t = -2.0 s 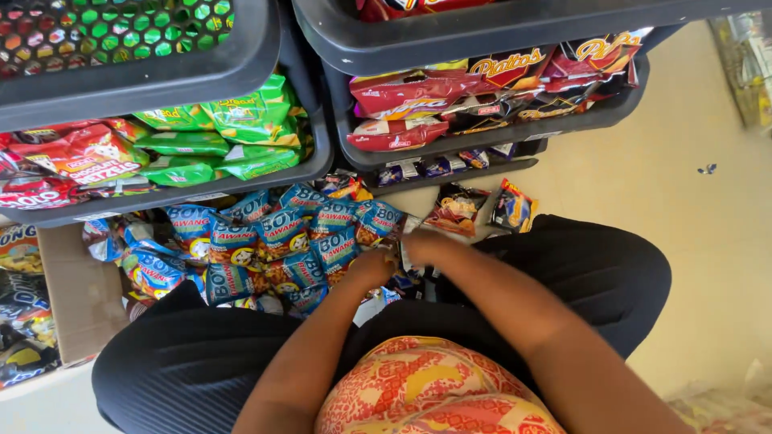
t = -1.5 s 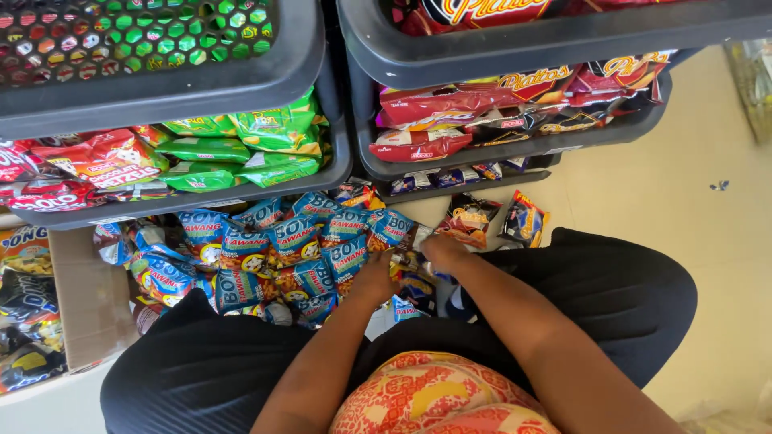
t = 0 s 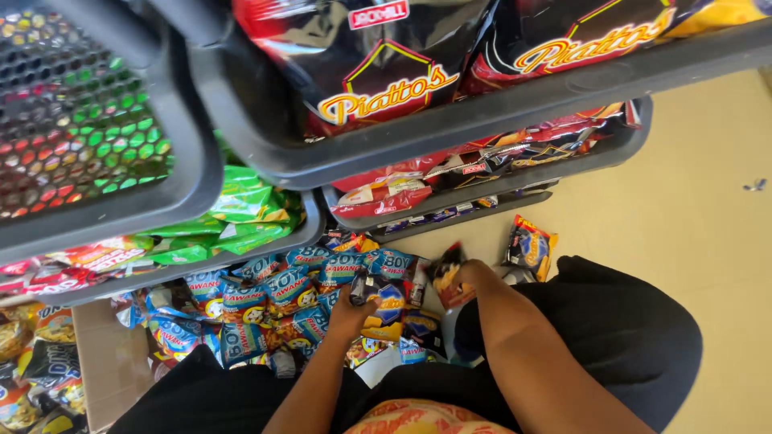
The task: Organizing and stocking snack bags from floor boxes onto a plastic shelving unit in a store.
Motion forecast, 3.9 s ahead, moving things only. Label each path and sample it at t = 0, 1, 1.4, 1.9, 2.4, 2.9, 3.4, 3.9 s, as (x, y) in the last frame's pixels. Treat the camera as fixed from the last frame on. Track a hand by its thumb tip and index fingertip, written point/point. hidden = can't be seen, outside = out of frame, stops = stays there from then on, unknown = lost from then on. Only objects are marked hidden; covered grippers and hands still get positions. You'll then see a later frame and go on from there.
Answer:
black and orange Piattos bag: (449, 277) outside outside outside outside outside outside hidden
blue Piattos bag: (381, 303) (345, 113) (363, 151) (400, 148) (388, 159) (402, 157) (377, 154) outside
left hand: (377, 300)/(362, 291) (312, 132)/(283, 72) (322, 141)/(313, 97) (359, 157)/(346, 114) (351, 161)/(345, 122) (358, 164)/(345, 123) (343, 168)/(333, 122) (419, 28)/outside
right hand: (443, 299)/(438, 300) outside outside outside outside outside outside outside

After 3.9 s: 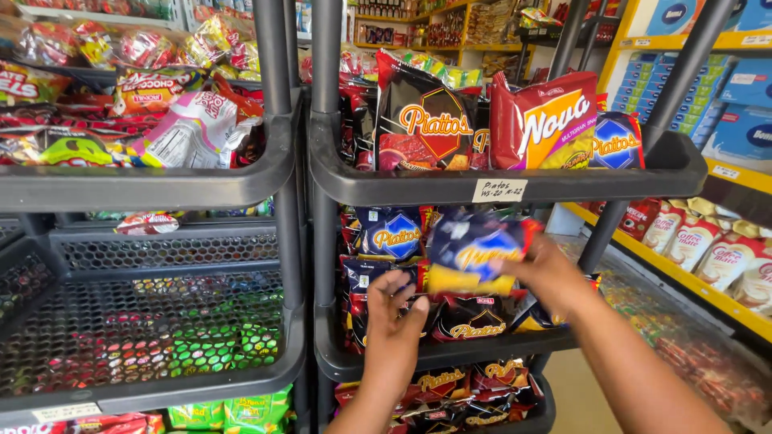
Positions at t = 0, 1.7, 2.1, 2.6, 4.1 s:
left hand: (422, 301)/(401, 278) outside outside outside outside
right hand: (494, 266)/(494, 242) outside outside outside outside

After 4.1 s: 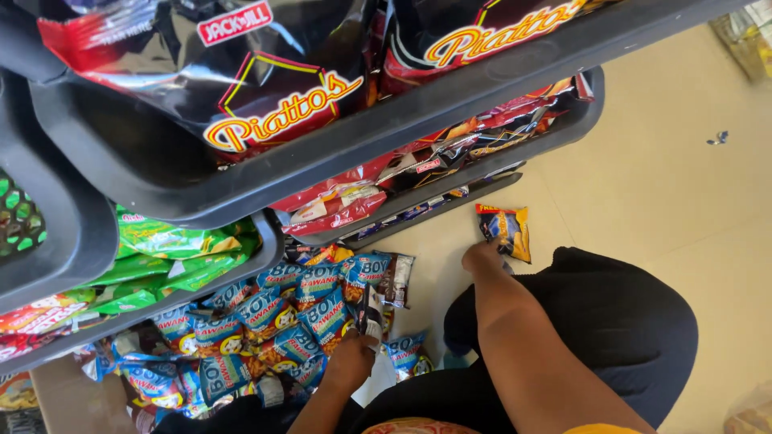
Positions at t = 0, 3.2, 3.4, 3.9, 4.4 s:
blue Piattos bag: (372, 316) hidden (360, 344) (325, 304) (364, 341)
right hand: (473, 255)/(486, 245) (466, 179)/(495, 68) (439, 367)/(407, 245) (380, 403)/(375, 386) (459, 347)/(473, 258)

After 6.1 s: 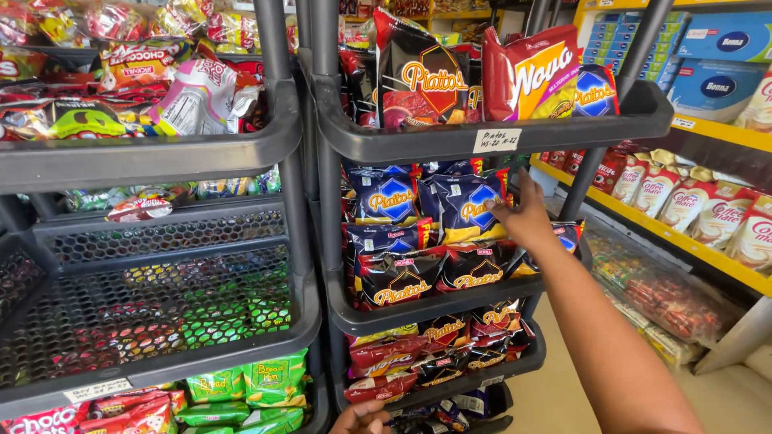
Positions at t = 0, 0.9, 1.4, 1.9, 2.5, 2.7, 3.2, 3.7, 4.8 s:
left hand: (377, 416)/(376, 404) outside outside outside outside outside outside outside unknown
right hand: (489, 203)/(524, 168) outside outside outside outside outside outside outside (500, 390)/(493, 388)

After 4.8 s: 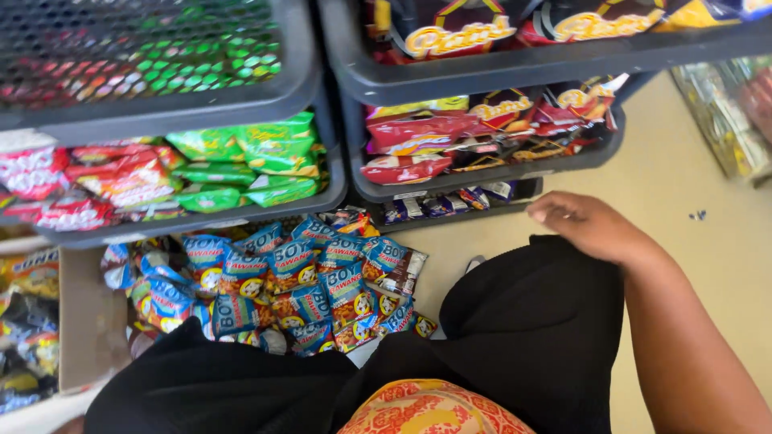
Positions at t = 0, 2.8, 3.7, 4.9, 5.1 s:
brown, white and blue snack packet: hidden (134, 377) (139, 391) outside outside
right hand: (544, 216)/(533, 210) (352, 274)/(353, 270) (358, 282)/(365, 270) (349, 328)/(359, 294) (343, 328)/(352, 297)

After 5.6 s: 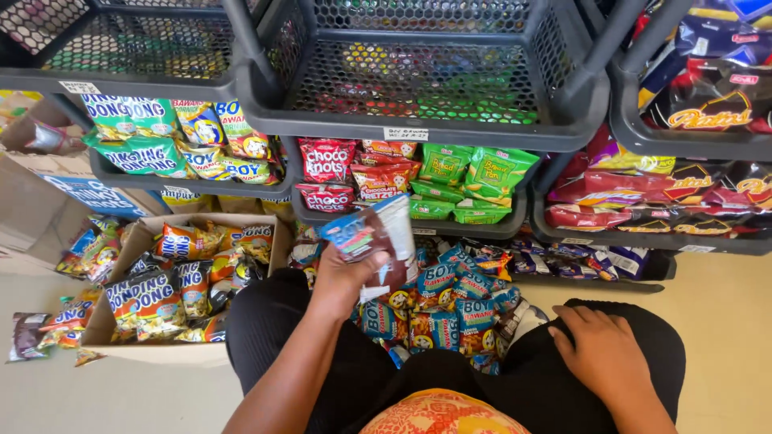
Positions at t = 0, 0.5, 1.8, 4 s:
brown, white and blue snack packet: (374, 245) (458, 266) hidden hidden
left hand: (385, 257)/(380, 236) (453, 296)/(453, 255) (388, 243)/(384, 228) (420, 345)/(426, 322)
right hand: (555, 332)/(558, 306) (463, 285)/(469, 257) (504, 343)/(503, 325) (500, 272)/(502, 263)

